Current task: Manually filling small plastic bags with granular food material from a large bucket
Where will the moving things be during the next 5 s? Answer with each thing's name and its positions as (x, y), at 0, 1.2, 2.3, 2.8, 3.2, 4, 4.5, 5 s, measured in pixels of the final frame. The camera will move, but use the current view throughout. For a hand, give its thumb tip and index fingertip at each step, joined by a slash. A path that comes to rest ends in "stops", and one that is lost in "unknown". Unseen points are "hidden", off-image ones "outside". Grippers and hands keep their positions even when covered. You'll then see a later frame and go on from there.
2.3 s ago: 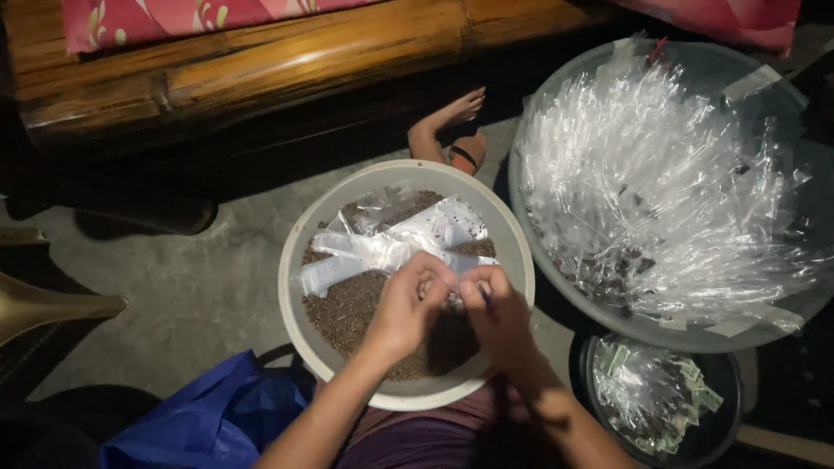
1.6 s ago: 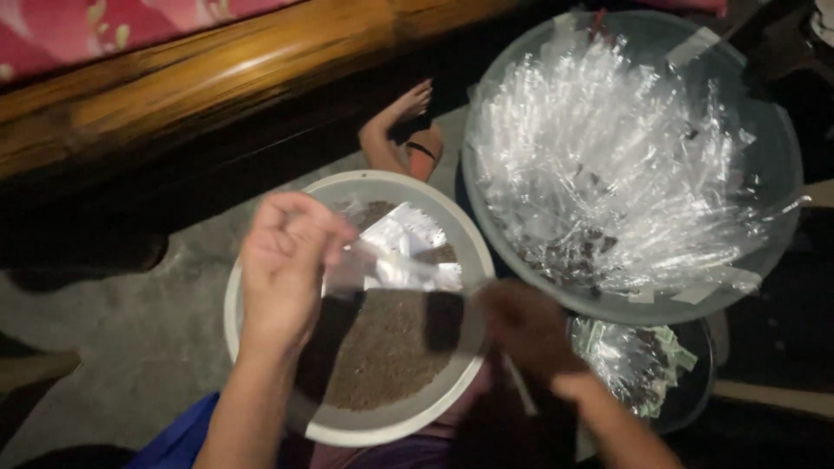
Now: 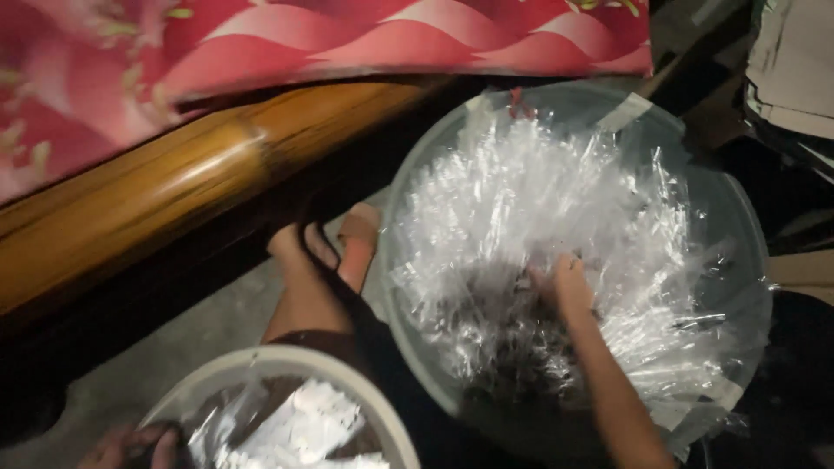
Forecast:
small blue plastic spoon: hidden (514, 427) outside outside outside outside outside outside
left hand: (164, 433)/(136, 429) outside outside outside outside outside outside outside
right hand: (531, 268)/(560, 266) (502, 438)/(478, 437) outside outside outside outside outside outside

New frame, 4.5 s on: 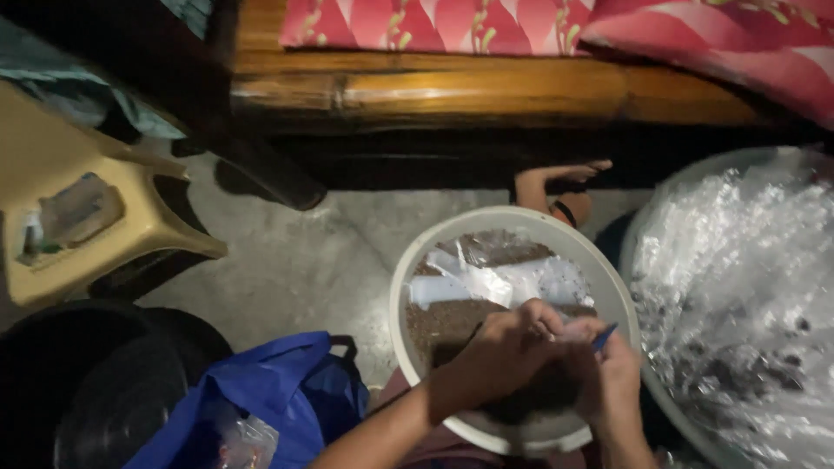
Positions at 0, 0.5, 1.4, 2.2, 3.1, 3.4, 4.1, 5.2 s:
small blue plastic spoon: (601, 339) (647, 353) (729, 379) (552, 310) (623, 343) (605, 341) (574, 338) (622, 336)
small clear plastic bag: (571, 336) (554, 340) (738, 352) hidden hidden hidden hidden hidden
small clear plastic bag: hidden hidden (591, 328) (515, 338) (581, 326) (567, 308) (570, 309) (586, 333)
left hand: (567, 344)/(556, 327) (550, 311)/(552, 321) (587, 319)/(588, 318) (554, 335)/(542, 318) (627, 372)/(603, 286) (543, 284)/(541, 286) (560, 309)/(563, 313) (585, 340)/(586, 340)
right hand: (581, 344)/(574, 332) (559, 345)/(552, 347) (767, 348)/(723, 349) (554, 319)/(546, 316) (564, 319)/(600, 323) (632, 333)/(610, 337) (547, 333)/(557, 328) (592, 325)/(598, 309)

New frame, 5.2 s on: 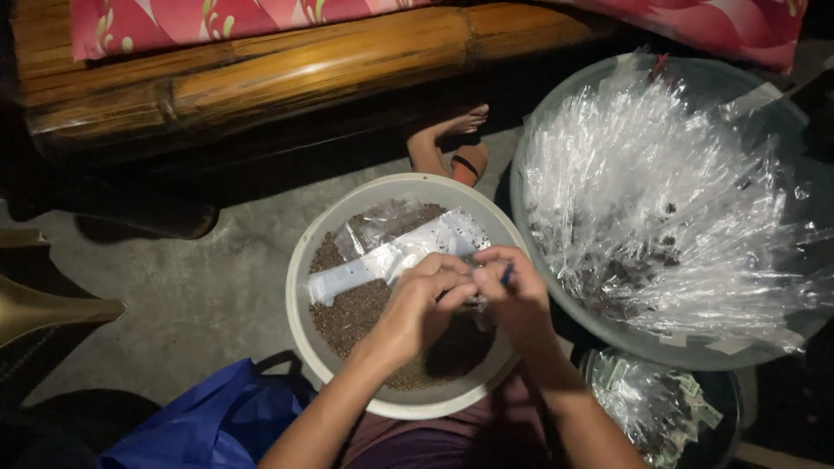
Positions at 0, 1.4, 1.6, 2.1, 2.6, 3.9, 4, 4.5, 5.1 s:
small blue plastic spoon: (506, 276) (472, 286) (473, 281) (474, 267) hidden (460, 304) (480, 303) (479, 314) (648, 263)
small clear plastic bag: hidden (472, 264) (433, 275) (415, 333) (442, 279) (429, 288) (441, 289) (448, 319) (627, 247)
left hand: (474, 291)/(476, 291) (467, 261)/(470, 254) (454, 277)/(453, 265) (450, 332)/(427, 316) (471, 269)/(437, 241) (431, 292)/(434, 281) (427, 302)/(436, 291) (443, 291)/(447, 297) (491, 275)/(490, 276)
right hand: (477, 275)/(480, 258) (489, 276)/(482, 242) (434, 262)/(448, 256) (478, 240)/(470, 261) (429, 315)/(427, 307) (429, 308)/(433, 316) (454, 311)/(461, 298) (458, 312)/(449, 307) (634, 257)/(639, 261)

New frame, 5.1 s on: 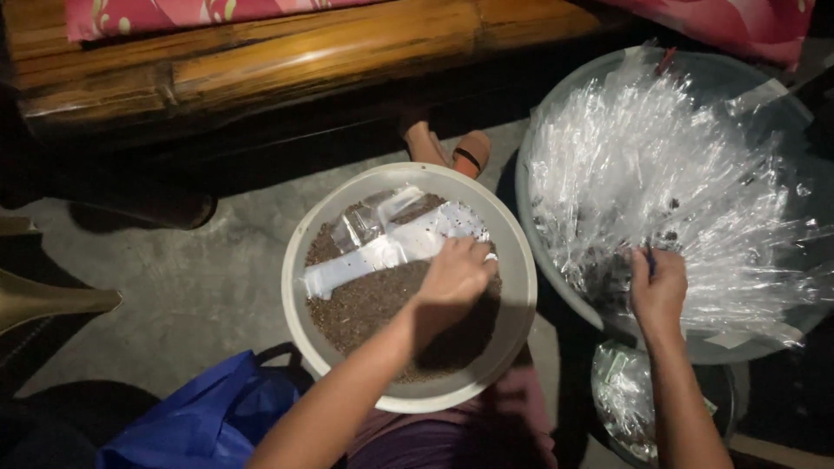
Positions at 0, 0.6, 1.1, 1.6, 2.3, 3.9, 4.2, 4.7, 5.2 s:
small blue plastic spoon: (648, 258) (553, 264) (455, 271) hidden hidden hidden hidden (608, 262) (540, 264)
small clear plastic bag: hidden (440, 284) (407, 345) (439, 272) (424, 289) (444, 270) (546, 260) (619, 241) hidden
small clear plastic bag: hidden hidden hidden hidden hidden hidden hidden (482, 276) (431, 283)
left hand: (492, 267)/(491, 268) (470, 268)/(464, 257) (427, 324)/(413, 317) (447, 277)/(429, 248) (401, 250)/(408, 249) (403, 225)/(407, 227) (410, 207)/(420, 193) (485, 279)/(480, 285) (411, 294)/(372, 275)
right hand: (635, 252)/(639, 255) (434, 270)/(432, 248) (459, 256)/(450, 270) (471, 278)/(473, 273) (449, 342)/(428, 334) (462, 299)/(467, 300) (567, 277)/(561, 273) (628, 245)/(598, 258) (441, 293)/(439, 297)

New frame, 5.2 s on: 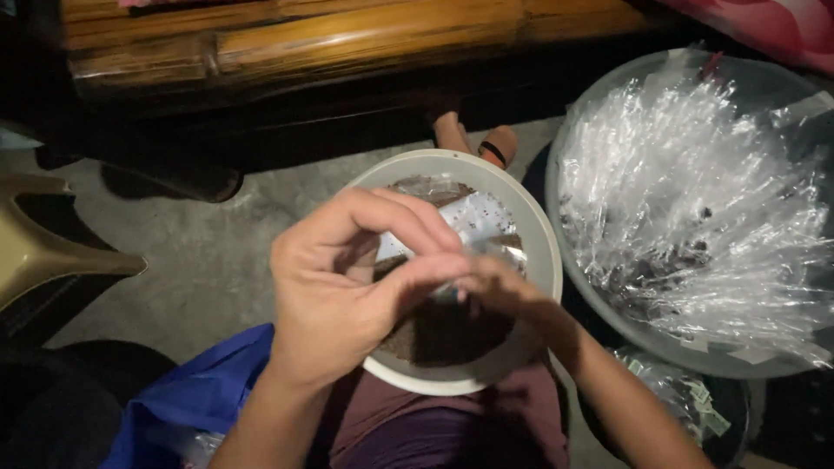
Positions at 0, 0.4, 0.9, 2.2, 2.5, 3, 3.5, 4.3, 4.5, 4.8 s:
small blue plastic spoon: (570, 263) (512, 259) hidden (528, 268) (530, 294) (521, 291) (518, 306) (565, 283) (576, 278) (555, 270)
small clear plastic bag: (463, 271) (455, 336) (490, 262) (495, 260) (491, 287) (492, 288) (483, 289) (673, 234) hidden hidden
small clear plastic bag: hidden hidden hidden hidden hidden hidden hidden (510, 254) (511, 254) (481, 258)
left hand: (463, 270)/(429, 247) (486, 325)/(467, 303) (528, 250)/(495, 216) (488, 277)/(508, 272) (479, 290)/(492, 272) (494, 311)/(492, 292) (472, 275)/(485, 278) (508, 260)/(507, 259) (508, 250)/(508, 246) (504, 257)/(497, 243)
right hand: (465, 285)/(461, 289) (517, 233)/(502, 252) (453, 312)/(457, 297) (504, 259)/(512, 262) (487, 295)/(494, 288) (497, 281)/(500, 275) (500, 293)/(491, 293) (672, 248)/(660, 251) (583, 249)/(570, 250) (471, 268)/(468, 273)

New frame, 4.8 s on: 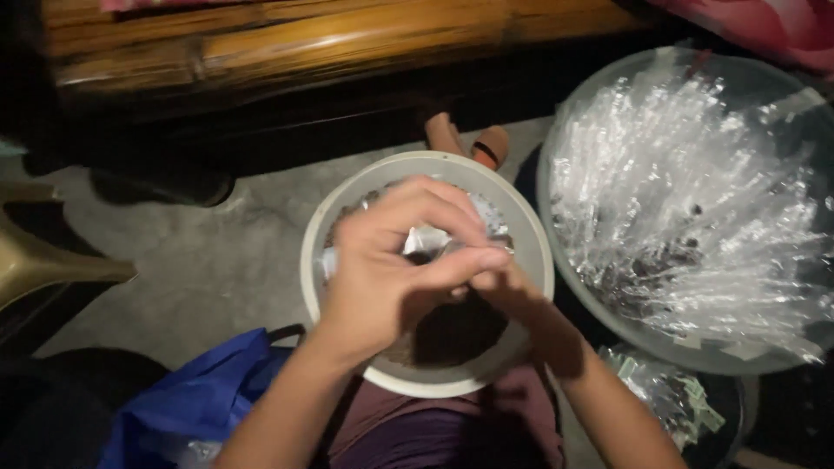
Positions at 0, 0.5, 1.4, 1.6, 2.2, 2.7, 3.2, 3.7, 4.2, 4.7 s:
small blue plastic spoon: (547, 271) (509, 258) (490, 268) (498, 266) (522, 257) (561, 243) (550, 248) hidden hidden hidden
small clear plastic bag: (472, 261) (451, 338) (455, 271) (461, 274) (455, 324) (490, 303) (482, 313) (482, 269) (537, 237) (502, 263)
left hand: (490, 261)/(482, 247) (486, 320)/(467, 313) (488, 255)/(471, 232) (480, 264)/(467, 258) (482, 312)/(465, 303) (512, 313)/(493, 302) (515, 290)/(496, 264) (509, 244)/(493, 238) (508, 266)/(509, 278) (473, 266)/(493, 260)
right hand: (464, 271)/(461, 275) (512, 234)/(499, 256) (464, 284)/(469, 291) (455, 276)/(450, 277) (530, 237)/(517, 249) (581, 214)/(555, 231) (565, 240)/(543, 242) (482, 260)/(479, 259) (603, 202)/(592, 206) (497, 274)/(494, 244)

